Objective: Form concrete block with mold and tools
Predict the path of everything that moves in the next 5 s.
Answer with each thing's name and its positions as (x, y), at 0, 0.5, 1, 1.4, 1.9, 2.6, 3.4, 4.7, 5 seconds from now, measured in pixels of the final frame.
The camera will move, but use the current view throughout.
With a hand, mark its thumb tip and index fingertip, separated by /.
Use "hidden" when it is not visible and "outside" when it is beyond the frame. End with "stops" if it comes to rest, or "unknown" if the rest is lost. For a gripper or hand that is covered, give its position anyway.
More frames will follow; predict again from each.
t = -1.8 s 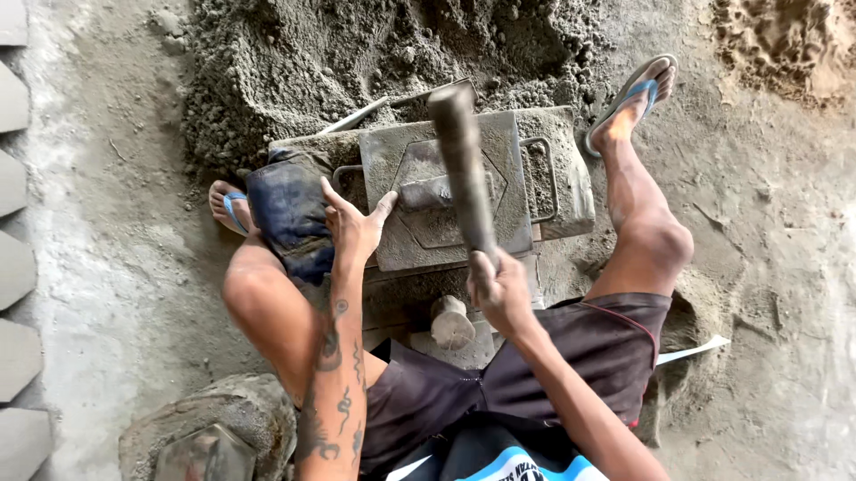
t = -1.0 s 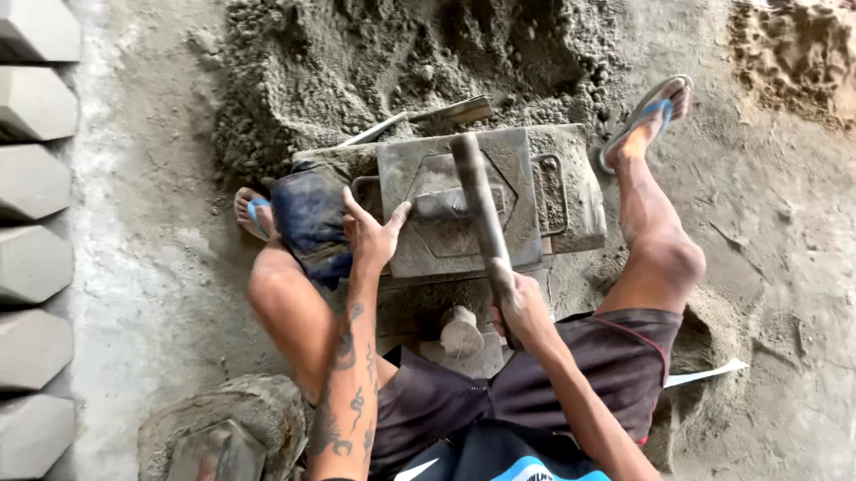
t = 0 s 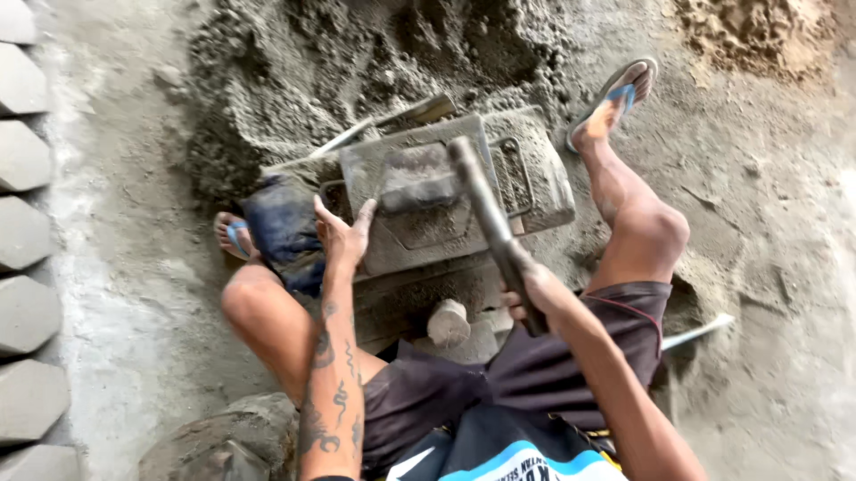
metal tamping rod: (495, 230) (559, 180) (555, 176) (560, 181) stops
square metal mold with side handles: (423, 198) (423, 198) (422, 196) (426, 231) (451, 329) (451, 309) (437, 303) stops
hexagonal press lid with handle: (421, 194) (421, 194) (421, 194) (426, 232) (454, 336) (455, 333) (455, 333) (386, 289) (287, 227)
left hand: (371, 203)/(315, 197) (370, 196)/(316, 187) (319, 184)/(332, 211) (320, 239)/(332, 263) (346, 319)/(369, 351) (358, 312)/(375, 338) (387, 296)/(386, 292) (401, 304)/(379, 275) (299, 230)/(274, 218)
right hand: (506, 240)/(497, 284) (559, 195)/(554, 226) (543, 180)/(559, 178) (501, 168)/(496, 179) (532, 265)/(529, 275) (516, 267)/(522, 285) (497, 260)/(500, 255) (411, 299)/(394, 271) (308, 225)/(273, 212)

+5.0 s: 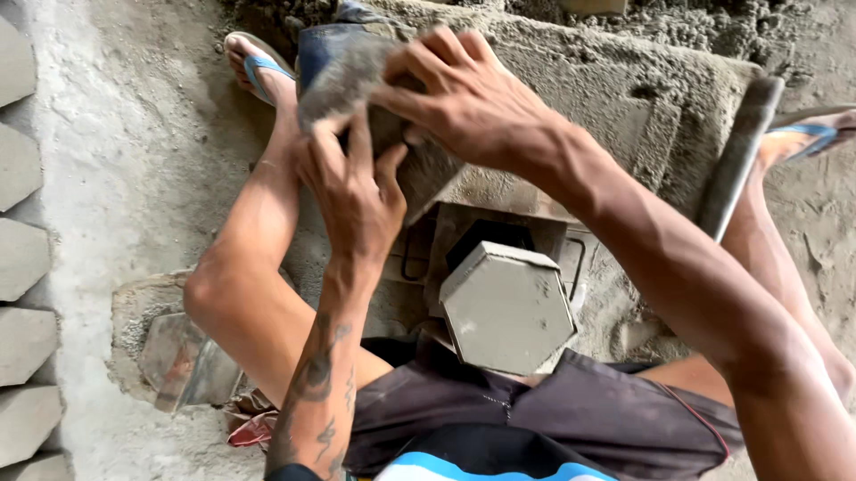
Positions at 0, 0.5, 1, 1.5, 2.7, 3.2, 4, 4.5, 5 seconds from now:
hexagonal press lid with handle: (374, 123) (363, 102) (367, 92) (367, 92) (367, 92) (367, 92) (367, 92) hidden hidden
fresh hexagonal concrete block: (507, 310) (507, 310) (507, 310) (507, 310) (507, 310) (518, 297) hidden hidden hidden
left hand: (398, 144)/(362, 103) (383, 104)/(345, 88) (416, 246)/(424, 249) (428, 249)/(430, 252) (428, 250)/(426, 259) (408, 236)/(427, 236) (329, 175)/(408, 177) unknown
right hand: (405, 131)/(364, 94) (461, 116)/(454, 75) (499, 294)/(515, 253) (464, 311)/(494, 262) (646, 266)/(636, 262) (591, 264)/(563, 251) unknown

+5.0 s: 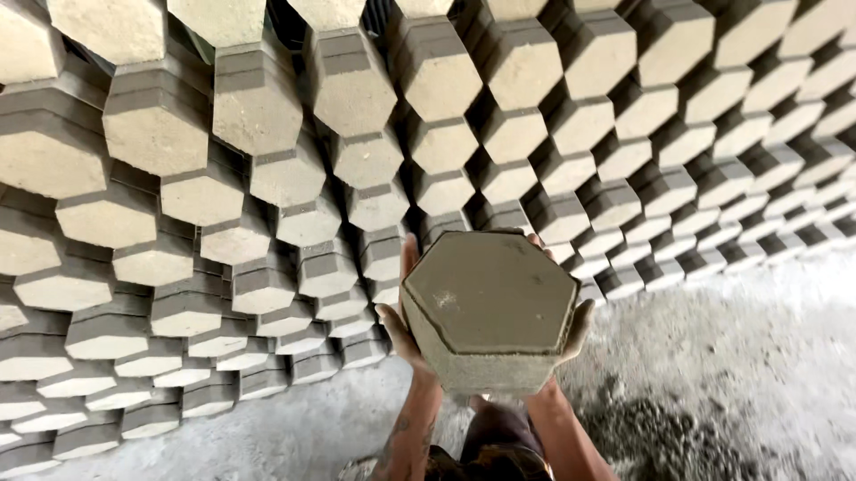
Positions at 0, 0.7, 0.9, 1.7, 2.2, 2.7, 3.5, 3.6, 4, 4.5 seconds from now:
fresh hexagonal concrete block: (490, 305) (489, 78) (466, 7) outside outside outside outside stops
left hand: (380, 304)/(406, 244) (415, 85)/(431, 58) outside/(412, 16) outside/(389, 11) outside/(392, 7) outside/(389, 5) outside outside outside outside
right hand: (585, 306)/(526, 275) (543, 82)/(520, 72) (518, 7)/(501, 6) outside outside outside outside/(461, 15) outside/(464, 15) outside/(469, 26) outside/(471, 23)

